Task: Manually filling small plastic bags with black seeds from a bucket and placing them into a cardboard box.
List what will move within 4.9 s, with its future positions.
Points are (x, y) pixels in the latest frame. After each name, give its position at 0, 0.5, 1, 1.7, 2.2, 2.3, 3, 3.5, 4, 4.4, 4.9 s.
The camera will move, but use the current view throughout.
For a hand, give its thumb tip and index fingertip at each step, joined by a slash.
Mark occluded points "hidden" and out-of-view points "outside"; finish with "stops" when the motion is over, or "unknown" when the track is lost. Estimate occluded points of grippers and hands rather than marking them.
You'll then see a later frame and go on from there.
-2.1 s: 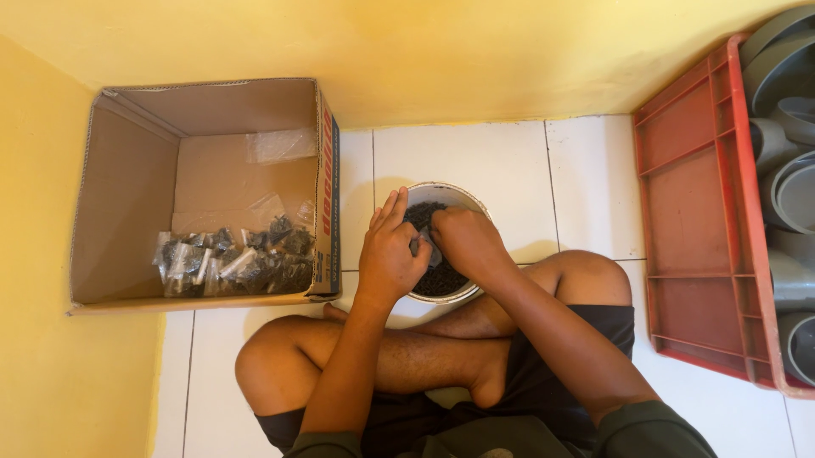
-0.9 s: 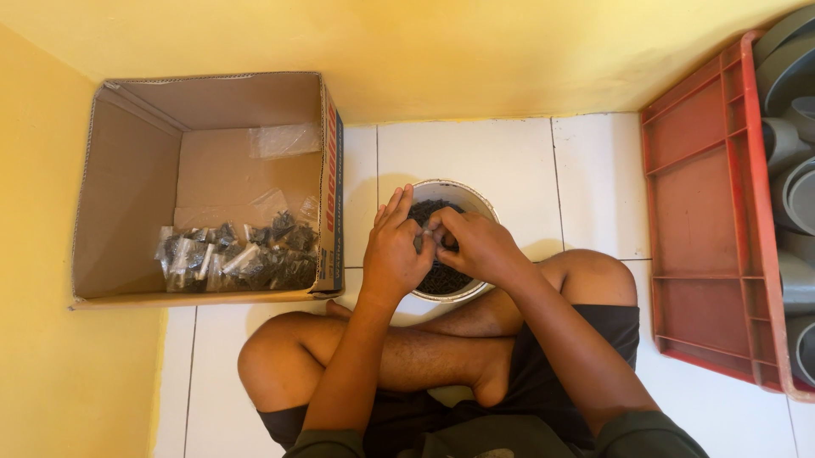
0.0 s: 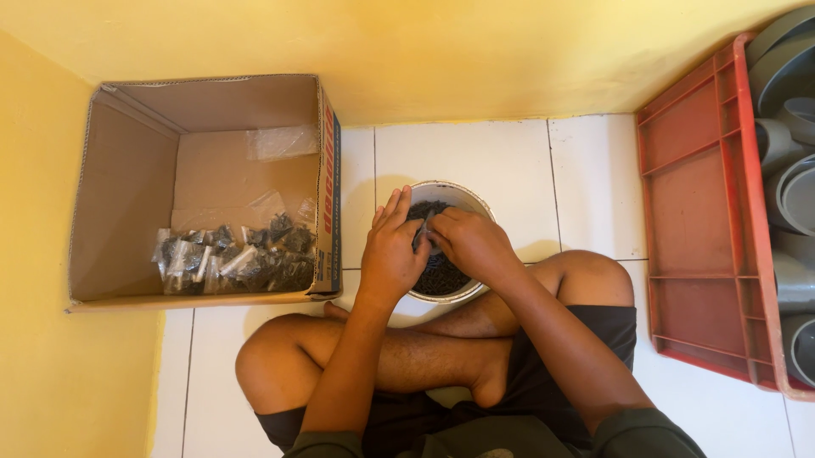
left hand: (423, 236)/(420, 222) (425, 233)/(418, 233) (424, 235)/(415, 239) stops
right hand: (431, 234)/(437, 231) (432, 230)/(434, 222) (447, 230)/(436, 213) (456, 246)/(459, 251) (457, 247)/(462, 253) (456, 247)/(461, 252) (455, 240)/(456, 240) (441, 224)/(435, 214) (446, 252)/(440, 242) (442, 252)/(440, 224) (457, 243)/(456, 243)

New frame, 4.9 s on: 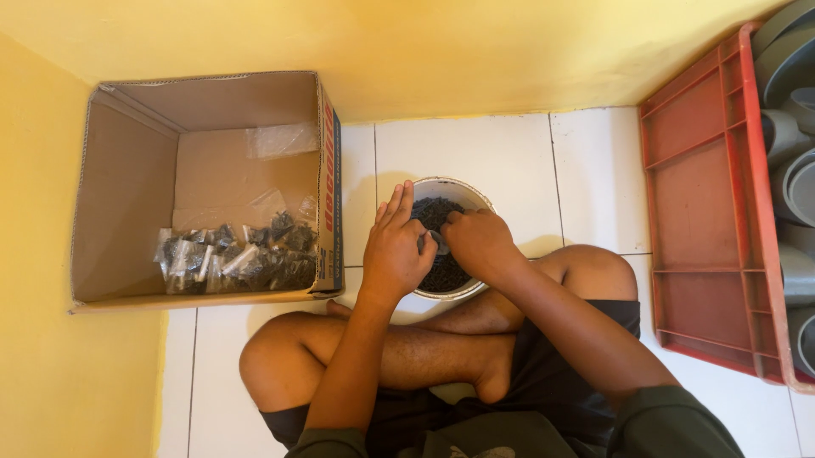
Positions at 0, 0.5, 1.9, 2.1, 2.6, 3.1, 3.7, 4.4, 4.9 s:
right hand: (458, 239)/(457, 240) (462, 249)/(467, 255) (455, 247)/(460, 252) (455, 245)/(460, 249) (456, 246)/(461, 251) (455, 246)/(460, 251) (456, 245)/(462, 249) (448, 251)/(451, 257) (439, 255)/(444, 258)

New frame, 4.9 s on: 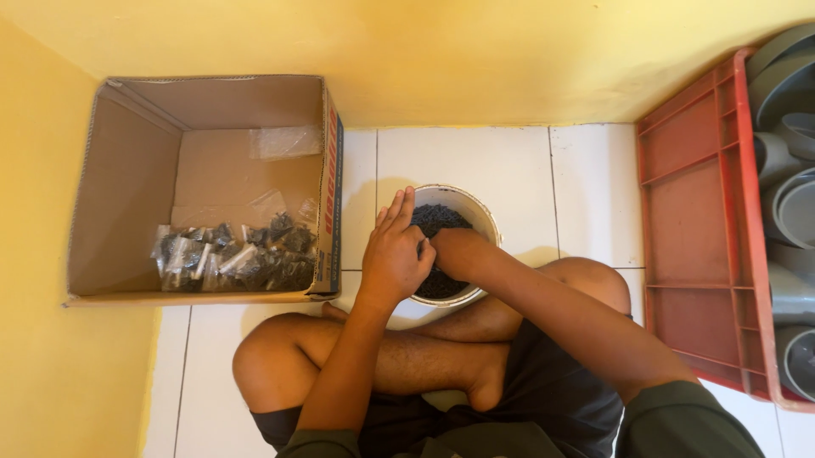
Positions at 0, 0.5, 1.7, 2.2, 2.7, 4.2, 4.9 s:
right hand: (439, 259)/(444, 263) (440, 238)/(439, 237) (437, 247)/(442, 226) (438, 245)/(444, 240) (440, 239)/(436, 234) (430, 234)/(418, 218) (438, 221)/(437, 218)

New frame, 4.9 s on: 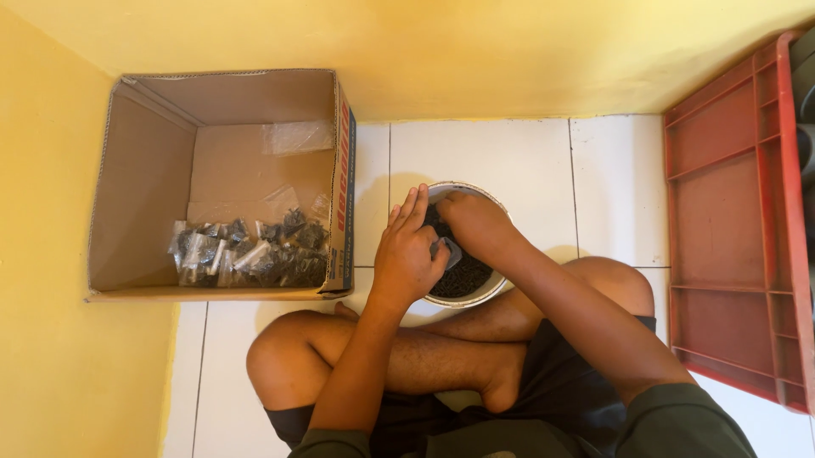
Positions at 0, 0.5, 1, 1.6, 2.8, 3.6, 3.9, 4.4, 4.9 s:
right hand: (452, 220)/(450, 217) (459, 225)/(462, 212) (461, 248)/(461, 237) (460, 247)/(460, 237) (458, 225)/(455, 224) (448, 232)/(434, 217) (449, 223)/(444, 215) (453, 228)/(452, 222) (454, 247)/(451, 231)

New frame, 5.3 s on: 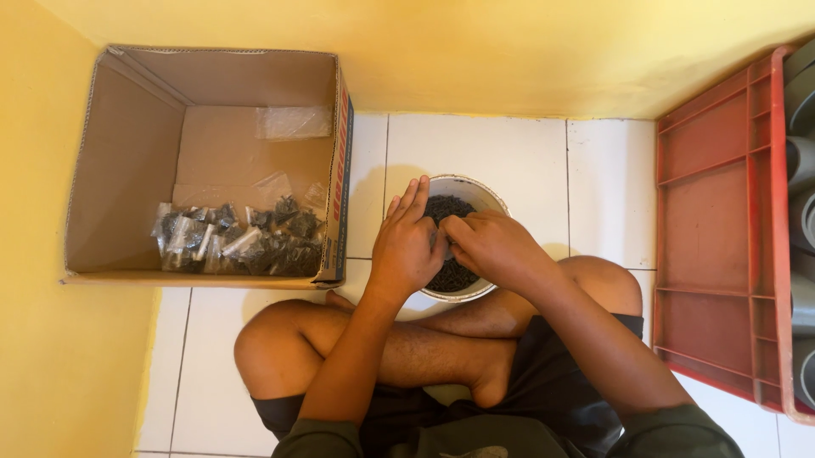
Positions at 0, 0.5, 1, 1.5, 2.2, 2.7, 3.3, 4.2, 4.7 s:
right hand: (452, 248)/(453, 233) (467, 231)/(456, 220) (457, 223)/(458, 222) (460, 229)/(464, 230) (452, 219)/(448, 215) (468, 243)/(469, 234) (460, 246)/(459, 235) (462, 234)/(464, 232) (459, 233)/(460, 227)

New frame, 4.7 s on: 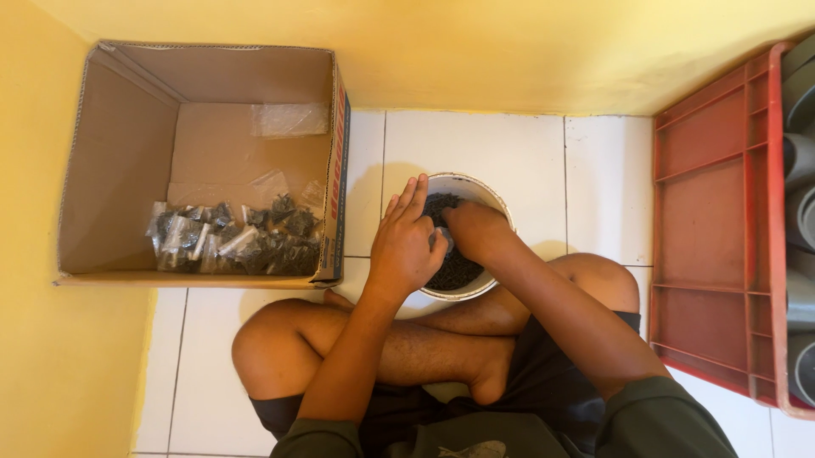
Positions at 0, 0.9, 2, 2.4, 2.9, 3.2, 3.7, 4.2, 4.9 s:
right hand: (455, 231)/(456, 224) (457, 234)/(459, 234) (458, 236)/(460, 233) (456, 236)/(460, 235) (459, 239)/(460, 239) (453, 236)/(455, 232) (446, 230)/(447, 220) (455, 224)/(450, 218) (452, 247)/(453, 241)

